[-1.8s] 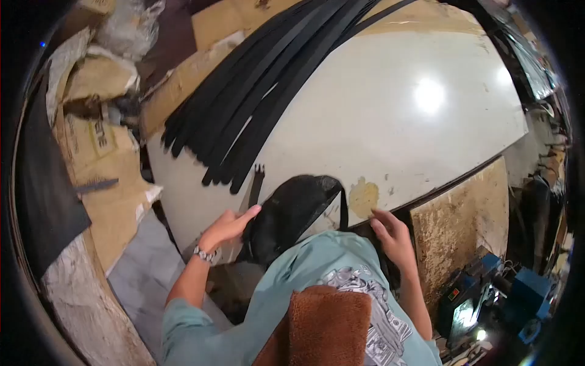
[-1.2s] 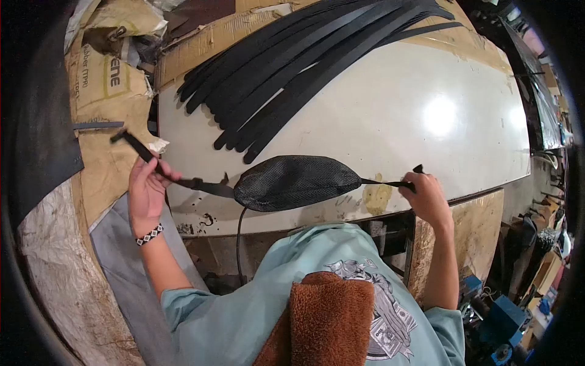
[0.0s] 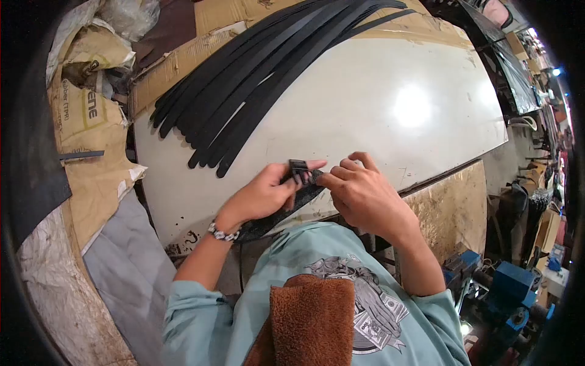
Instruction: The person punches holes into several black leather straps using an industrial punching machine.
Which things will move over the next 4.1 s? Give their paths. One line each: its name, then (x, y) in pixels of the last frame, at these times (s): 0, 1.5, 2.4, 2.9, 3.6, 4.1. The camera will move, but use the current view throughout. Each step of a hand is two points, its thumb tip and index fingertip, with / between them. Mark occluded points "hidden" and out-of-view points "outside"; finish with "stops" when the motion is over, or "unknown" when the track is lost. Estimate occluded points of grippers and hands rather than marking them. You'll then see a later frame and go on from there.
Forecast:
black mesh waist pouch: (279, 210) hidden (281, 256) hidden hidden hidden
left hand: (303, 177)/(316, 178) (320, 200)/(309, 195) (179, 129)/(178, 164) (342, 214)/(341, 232) (372, 257)/(362, 254) (376, 254)/(364, 253)
right hand: (339, 194)/(327, 180) (335, 272)/(336, 273) (373, 311)/(373, 311) (455, 294)/(453, 288) (411, 267)/(411, 242) (401, 265)/(403, 242)

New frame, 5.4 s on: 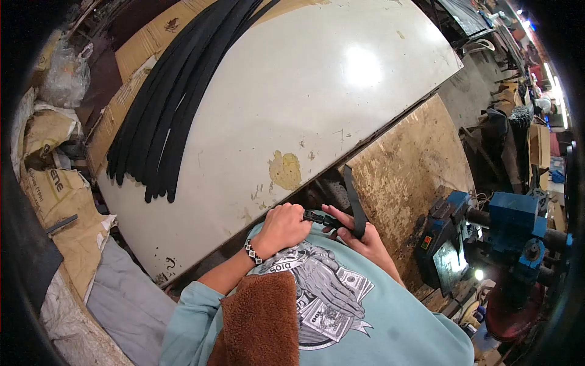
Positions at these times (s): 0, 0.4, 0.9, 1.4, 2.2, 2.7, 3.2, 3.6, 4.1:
bundle of black leather straps: (169, 91) (169, 91) (169, 91) (169, 86) (185, 75) (193, 73) (229, 86) (251, 104) (256, 116)
left hand: (306, 222)/(296, 224) (299, 221)/(292, 221) (275, 233)/(271, 226) (121, 97)/(118, 101) (148, 85)/(140, 98) (158, 99)/(153, 103) (205, 130)/(187, 135) (235, 169)/(218, 169) (258, 178)/(238, 177)
right hand: (338, 233)/(331, 206) (321, 231)/(314, 203) (297, 228)/(291, 213) (207, 111)/(210, 118) (168, 86)/(172, 93) (173, 98)/(171, 106) (223, 126)/(226, 135) (258, 168)/(259, 174) (280, 186)/(277, 188)

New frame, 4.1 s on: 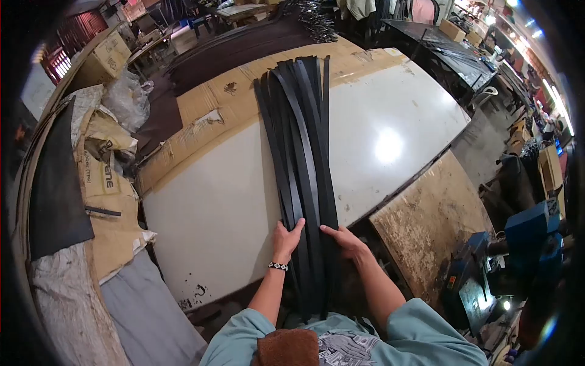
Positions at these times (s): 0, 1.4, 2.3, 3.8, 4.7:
bundle of black leather straps: (302, 174) (264, 186) (257, 191) (327, 203) (324, 198)
left hand: (303, 219)/(284, 221) (223, 228)/(226, 223) (224, 224)/(228, 222) (328, 248)/(306, 252) (320, 267)/(324, 265)
right hand: (322, 226)/(318, 231) (268, 238)/(270, 241) (229, 243)/(243, 235) (343, 252)/(335, 253) (343, 249)/(338, 247)

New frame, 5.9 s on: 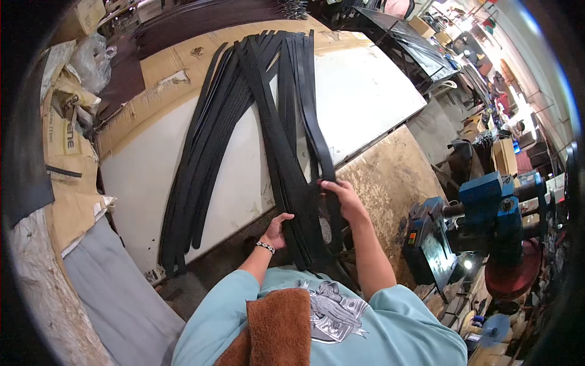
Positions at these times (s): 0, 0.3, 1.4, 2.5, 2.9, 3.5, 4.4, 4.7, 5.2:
bundle of black leather straps: (294, 165) (294, 172) (304, 165) (308, 162) (309, 165) (307, 165) (314, 161) stops
left hand: (291, 215)/(304, 216) (297, 213)/(310, 215) (313, 212)/(322, 215) (306, 218)/(316, 217) (308, 202)/(323, 206) (303, 198)/(323, 205) (322, 197)/(337, 202) (318, 184)/(343, 191) (312, 190)/(336, 200)
right hand: (324, 183)/(321, 185) (348, 163)/(349, 168) (316, 205)/(325, 208) (325, 207)/(327, 205) (317, 219)/(319, 213) (317, 220)/(323, 210) (328, 220)/(336, 205) (340, 211)/(339, 203) (337, 210)/(342, 203)

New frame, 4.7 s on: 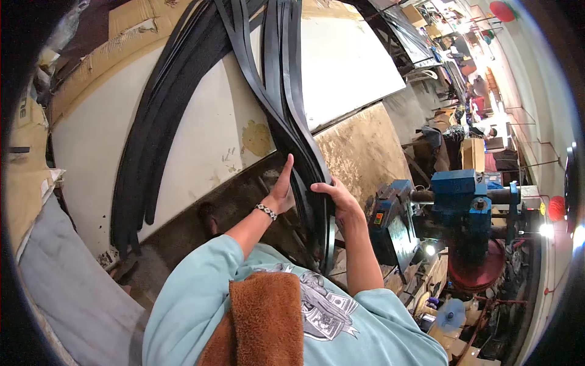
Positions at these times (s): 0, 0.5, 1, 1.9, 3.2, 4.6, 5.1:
bundle of black leather straps: (291, 128) (290, 130) (290, 132) (288, 125) (297, 131) (309, 133) (305, 142)
left hand: (292, 155)/(317, 164) (282, 160)/(306, 173) (300, 175)/(307, 179) (304, 176)/(311, 179) (300, 172)/(307, 180) (323, 176)/(320, 179) (312, 183)/(315, 188)
right hand: (313, 187)/(311, 177) (310, 186)/(315, 177) (309, 204)/(315, 191) (308, 219)/(322, 202) (301, 233)/(318, 225) (322, 191)/(312, 190) (314, 204)/(304, 200)

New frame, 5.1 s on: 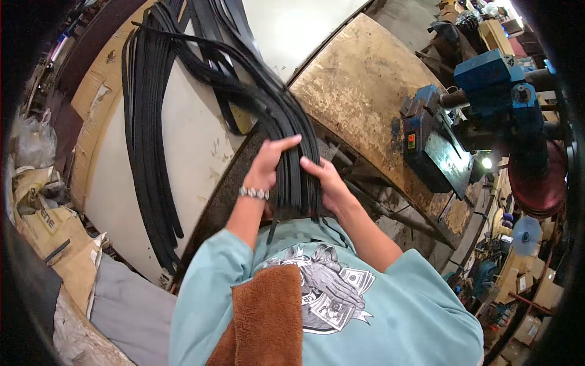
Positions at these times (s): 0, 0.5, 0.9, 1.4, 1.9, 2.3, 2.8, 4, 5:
bundle of black leather straps: (265, 101) (252, 130) (251, 120) (252, 113) (267, 127) (270, 137) (274, 141) (275, 144) (276, 148)
left hand: (296, 138)/(306, 140) (275, 182)/(289, 181) (265, 151)/(284, 158) (269, 142)/(294, 141) (303, 187)/(304, 183) (287, 178)/(306, 175) (306, 181)/(311, 181) (307, 175)/(307, 176) (280, 186)/(294, 179)
right hand: (303, 160)/(296, 158) (296, 212)/(293, 207) (276, 190)/(280, 172) (291, 185)/(290, 184) (310, 200)/(305, 194) (309, 214)/(308, 215) (322, 208)/(317, 207) (317, 217)/(313, 205) (316, 222)/(310, 203)

